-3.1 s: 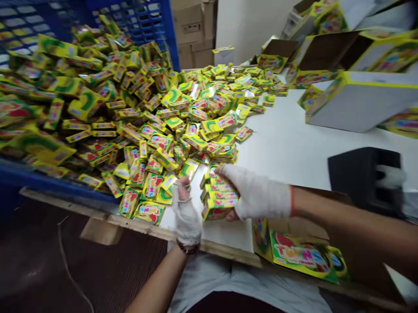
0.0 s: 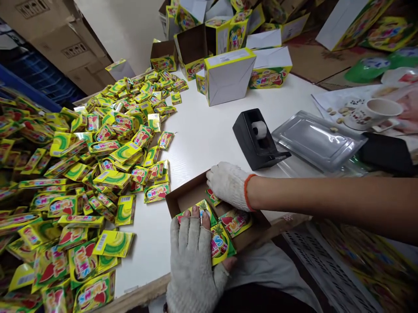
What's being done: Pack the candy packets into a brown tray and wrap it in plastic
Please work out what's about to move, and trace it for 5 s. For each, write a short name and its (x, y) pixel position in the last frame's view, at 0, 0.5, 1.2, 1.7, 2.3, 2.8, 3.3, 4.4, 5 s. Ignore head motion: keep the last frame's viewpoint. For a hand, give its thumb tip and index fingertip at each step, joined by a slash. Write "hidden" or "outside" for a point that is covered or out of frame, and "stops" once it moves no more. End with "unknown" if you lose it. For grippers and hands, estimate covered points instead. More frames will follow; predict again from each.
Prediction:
yellow candy packet: (214, 196) (222, 206) (215, 210) stops
stack of yellow candy packets: hidden hidden (152, 176) (161, 173) (127, 209) (120, 222) (123, 235) hidden (134, 242)
left hand: (231, 252)/(208, 216) (231, 252)/(210, 217) (157, 199)/(154, 191) (135, 204)/(141, 199) (119, 235)/(118, 218) (121, 230)/(129, 220) (90, 230)/(101, 220) (77, 242)/(110, 215) (127, 244)/(113, 237)
right hand: (221, 194)/(218, 193) (227, 205)/(215, 200) (158, 166)/(164, 163) (162, 172)/(165, 172) (123, 227)/(133, 216) (89, 250)/(107, 242) (113, 247)/(120, 221) unknown

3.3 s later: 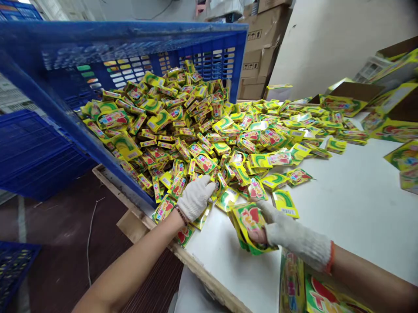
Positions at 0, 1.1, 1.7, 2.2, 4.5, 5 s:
stack of yellow candy packets: (252, 228) hidden (229, 231) (231, 227) (338, 270) (331, 263)
left hand: (208, 189)/(215, 188) (217, 195)/(228, 194) (229, 228)/(215, 208) (214, 218)/(215, 206) (308, 241)/(300, 226) (311, 254)/(295, 228)

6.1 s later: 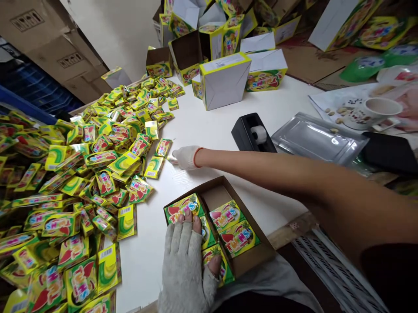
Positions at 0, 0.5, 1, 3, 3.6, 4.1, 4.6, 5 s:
yellow candy packet: (172, 159) (189, 177) (209, 199) (215, 196) stops
yellow candy packet: hidden hidden hidden (117, 235) (235, 243) (235, 248) (234, 250) (238, 256)
yellow candy packet: hidden hidden hidden hidden hidden (131, 193) (120, 208) hidden
left hand: (211, 251)/(199, 219) (211, 251)/(199, 221) (210, 252)/(199, 222) (122, 245)/(128, 223) (149, 190)/(129, 184) (149, 185)/(131, 188) (131, 205)/(125, 201) (172, 233)/(159, 203)

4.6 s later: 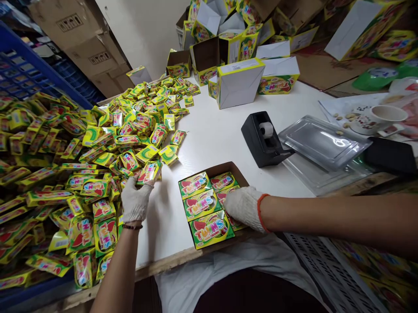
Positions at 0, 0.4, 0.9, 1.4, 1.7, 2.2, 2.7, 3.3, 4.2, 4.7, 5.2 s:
yellow candy packet: (149, 172) (182, 176) (225, 193) (225, 196) (226, 195) (226, 195) (226, 195) (226, 195) (226, 195) hidden hidden
yellow candy packet: hidden hidden hidden (165, 152) (182, 158) (225, 174) (223, 176) (219, 180) (220, 179) hidden hidden
yellow candy packet: hidden hidden hidden hidden hidden (183, 158) (183, 158) (183, 158) (176, 155) (227, 181) (241, 214)
left hand: (153, 177)/(146, 175) (191, 190)/(181, 169) (173, 163)/(167, 160) (164, 152)/(165, 155) (168, 154)/(171, 158) (216, 197)/(205, 173) (217, 204)/(207, 182) (218, 204)/(207, 183) (179, 162)/(176, 158) (176, 193)/(181, 189) (129, 231)/(124, 237)
right hand: (240, 223)/(231, 213) (221, 170)/(213, 163) (231, 189)/(230, 185) (228, 198)/(223, 196) (225, 183)/(222, 183) (231, 161)/(226, 161) (227, 167)/(222, 168) (231, 187)/(225, 185) (229, 176)/(218, 175) (228, 179)/(228, 183) (232, 213)/(239, 212)

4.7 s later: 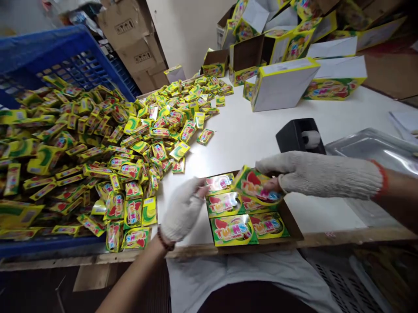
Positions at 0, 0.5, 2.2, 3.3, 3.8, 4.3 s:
yellow candy packet: (259, 186) (268, 224) (267, 229) stops
yellow candy packet: hidden hidden (135, 237) (242, 227) (245, 230) (242, 182)
left hand: (203, 187)/(206, 185) (150, 214)/(146, 218) (151, 233)/(138, 228) (256, 270)/(228, 203) (260, 271)/(229, 202) (235, 198)/(228, 171)
right hand: (259, 184)/(258, 188) (256, 220)/(265, 221) (261, 192)/(259, 195) (267, 219)/(245, 199) (257, 205)/(245, 197) (247, 176)/(236, 169)

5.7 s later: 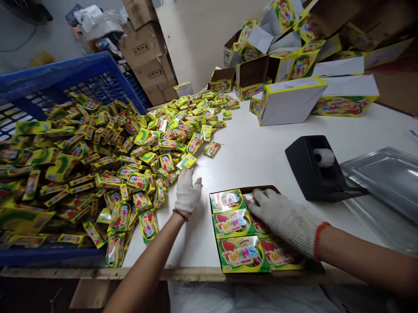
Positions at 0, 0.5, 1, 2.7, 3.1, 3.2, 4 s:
yellow candy packet: (187, 163) (214, 166) (278, 251) (282, 257) stops
yellow candy packet: (149, 224) (149, 224) (149, 224) (146, 225) (184, 214) (219, 206) (254, 198)
left hand: (198, 180)/(197, 169) (215, 171)/(218, 172) (196, 187)/(191, 183) (157, 223)/(144, 220) (195, 224)/(175, 202) (226, 220)/(201, 190) (160, 203)/(153, 199)
right hand: (265, 210)/(252, 207) (256, 179)/(248, 165) (283, 239)/(280, 241) (269, 227)/(255, 218) (246, 214)/(237, 201) (232, 217)/(222, 195) (258, 191)/(253, 195)

